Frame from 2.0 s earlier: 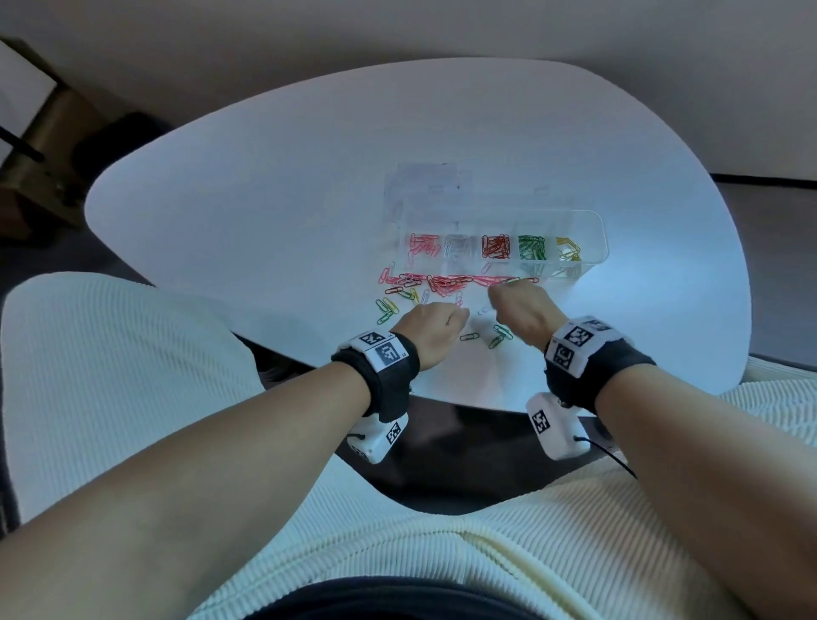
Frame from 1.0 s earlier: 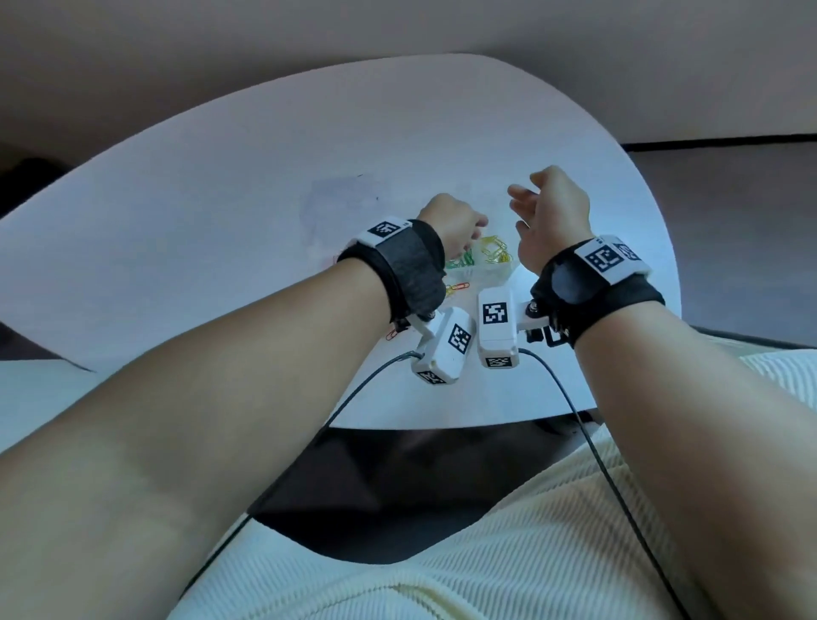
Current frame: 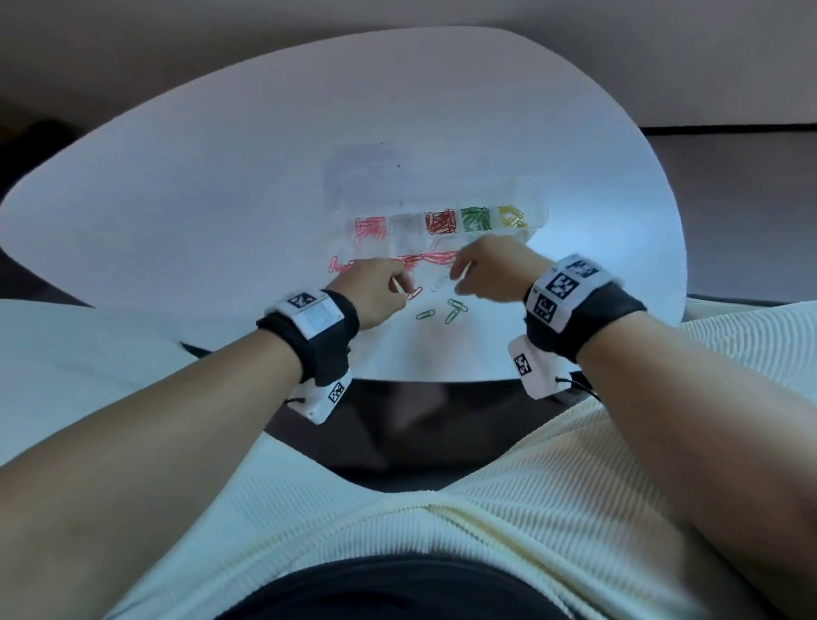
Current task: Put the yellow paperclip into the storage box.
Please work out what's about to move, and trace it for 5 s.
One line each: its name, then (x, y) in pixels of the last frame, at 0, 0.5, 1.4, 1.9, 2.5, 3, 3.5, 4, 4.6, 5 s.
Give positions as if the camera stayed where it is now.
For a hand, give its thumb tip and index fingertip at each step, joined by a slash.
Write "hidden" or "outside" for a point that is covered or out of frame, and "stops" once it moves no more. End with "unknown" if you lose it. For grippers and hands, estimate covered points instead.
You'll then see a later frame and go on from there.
left hand: (401, 298)/(412, 295) (417, 323)/(434, 304) (396, 311)/(405, 308) (320, 288)/(328, 290) (340, 318)/(330, 317) (396, 253)/(405, 266) (454, 209)/(466, 224) (480, 160)/(490, 186) (395, 217)/(411, 226) (329, 279)/(331, 279)
right hand: (457, 282)/(453, 277) (454, 297)/(457, 292) (454, 277)/(452, 278) (451, 326)/(453, 321) (457, 285)/(461, 285) (486, 220)/(480, 223) (505, 196)/(501, 188) (507, 146)/(503, 161) (446, 227)/(441, 229) (415, 294)/(408, 293)

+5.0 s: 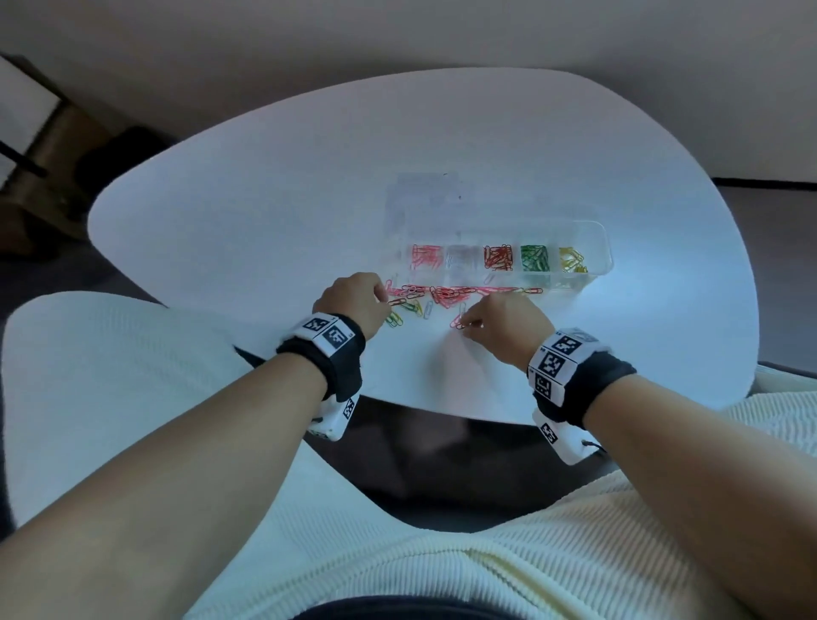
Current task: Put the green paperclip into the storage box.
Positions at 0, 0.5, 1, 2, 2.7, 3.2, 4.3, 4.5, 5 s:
left hand: (383, 303)/(385, 303) (392, 312)/(379, 302) (381, 325)/(387, 311) (388, 302)/(390, 317) (411, 319)/(412, 330) (411, 314)/(421, 286) (399, 311)/(405, 310) (416, 293)/(410, 302) (402, 281)/(435, 274)
right hand: (466, 327)/(459, 326) (480, 330)/(471, 325) (431, 319)/(416, 312) (458, 355)/(476, 360) (528, 312)/(515, 279) (501, 305)/(499, 302) (516, 292)/(534, 290) (515, 277)/(533, 276) (520, 293)/(503, 275)

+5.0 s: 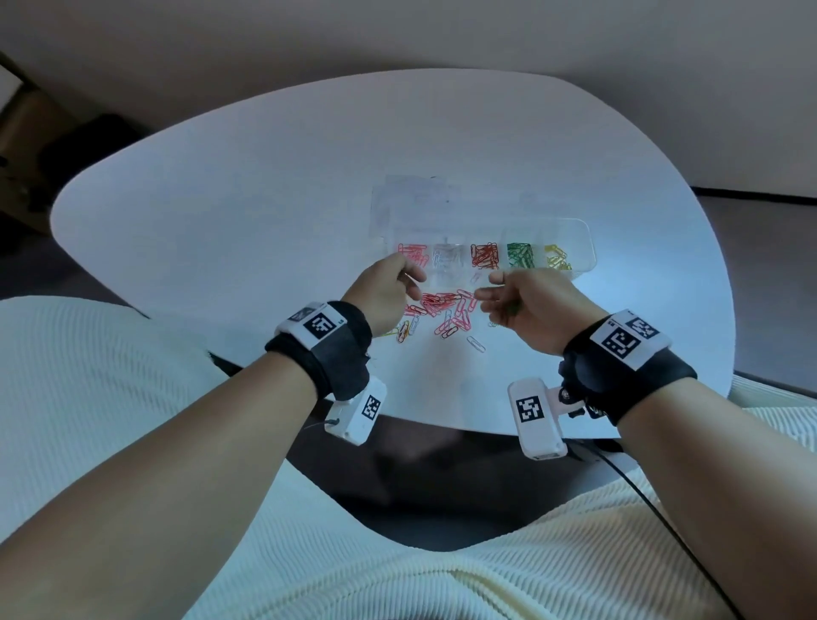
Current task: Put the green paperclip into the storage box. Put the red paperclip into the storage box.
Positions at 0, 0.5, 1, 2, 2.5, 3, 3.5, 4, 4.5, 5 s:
left hand: (388, 288)/(422, 282) (457, 267)/(463, 268) (529, 238)/(530, 234) (439, 325)/(445, 314) (432, 335)/(436, 320) (437, 300)/(435, 315) (456, 315)/(459, 314) (459, 312)/(448, 316) (468, 262)/(455, 291) (460, 288)/(484, 296)
right hand: (507, 303)/(491, 284) (552, 215)/(536, 223) (579, 197)/(554, 207) (470, 325)/(472, 330) (500, 313)/(492, 318) (465, 331)/(473, 334) (501, 302)/(513, 304) (500, 294)/(480, 296) (476, 322)/(478, 323) (483, 315)/(487, 307)

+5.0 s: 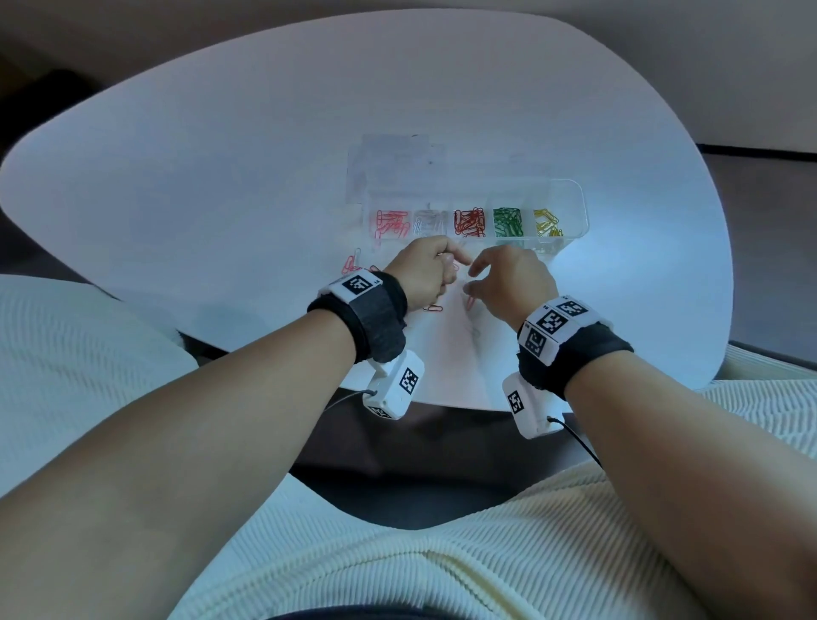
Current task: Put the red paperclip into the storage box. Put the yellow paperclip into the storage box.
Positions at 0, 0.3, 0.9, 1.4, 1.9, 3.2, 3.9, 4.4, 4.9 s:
left hand: (441, 258)/(467, 266) (443, 262)/(457, 257) (445, 250)/(435, 271) (370, 210)/(384, 214) (363, 181)/(378, 196) (421, 327)/(437, 323) (357, 275)/(371, 286) (395, 300)/(412, 291) (396, 292)/(402, 280)
right hand: (467, 286)/(471, 277) (466, 301)/(478, 295) (489, 255)/(503, 256) (443, 266)/(439, 271) (392, 158)/(392, 186) (445, 301)/(449, 321) (461, 298)/(454, 313) (429, 280)/(413, 272) (440, 296)/(442, 297)

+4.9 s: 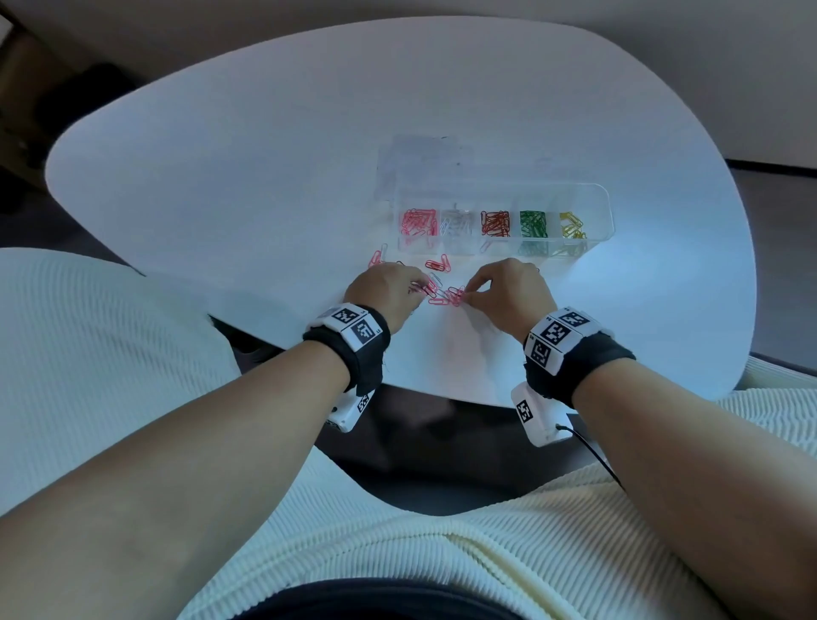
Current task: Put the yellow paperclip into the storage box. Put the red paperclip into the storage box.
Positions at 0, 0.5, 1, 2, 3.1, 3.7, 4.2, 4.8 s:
left hand: (421, 287)/(427, 276) (430, 284)/(424, 278) (402, 246)/(397, 259) (398, 263)/(400, 263) (464, 205)/(442, 225) (482, 207)/(494, 202) (502, 181)/(508, 191) (485, 205)/(504, 207)
right hand: (464, 293)/(466, 294) (463, 296)/(470, 299) (486, 259)/(502, 261) (454, 276)/(457, 277) (527, 213)/(548, 220) (526, 181)/(536, 195) (577, 132)/(530, 191) (574, 188)/(559, 199)

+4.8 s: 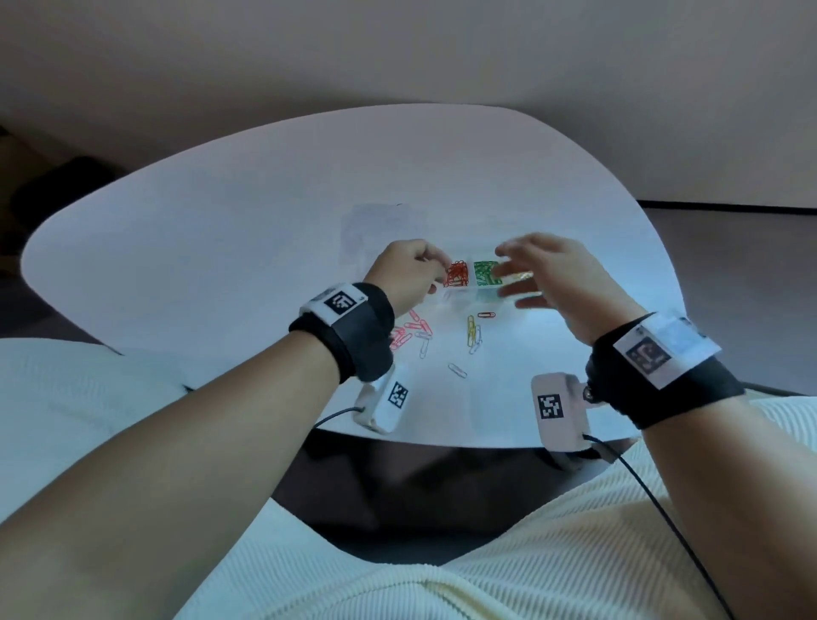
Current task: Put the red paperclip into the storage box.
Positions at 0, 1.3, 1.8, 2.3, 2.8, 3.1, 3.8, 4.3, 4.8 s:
left hand: (434, 265)/(450, 265) (372, 354)/(381, 349) (370, 346)/(383, 336) (383, 363)/(386, 351) (346, 318)/(355, 327) (352, 338)/(351, 343) (357, 367)/(345, 363) (380, 330)/(382, 321) (515, 244)/(523, 254)
right hand: (504, 246)/(495, 256) (477, 330)/(474, 334) (499, 315)/(504, 319) (470, 330)/(472, 330) (473, 342)/(485, 343) (470, 326)/(476, 336) (463, 322)/(468, 316) (535, 237)/(533, 234) (552, 228)/(547, 232)

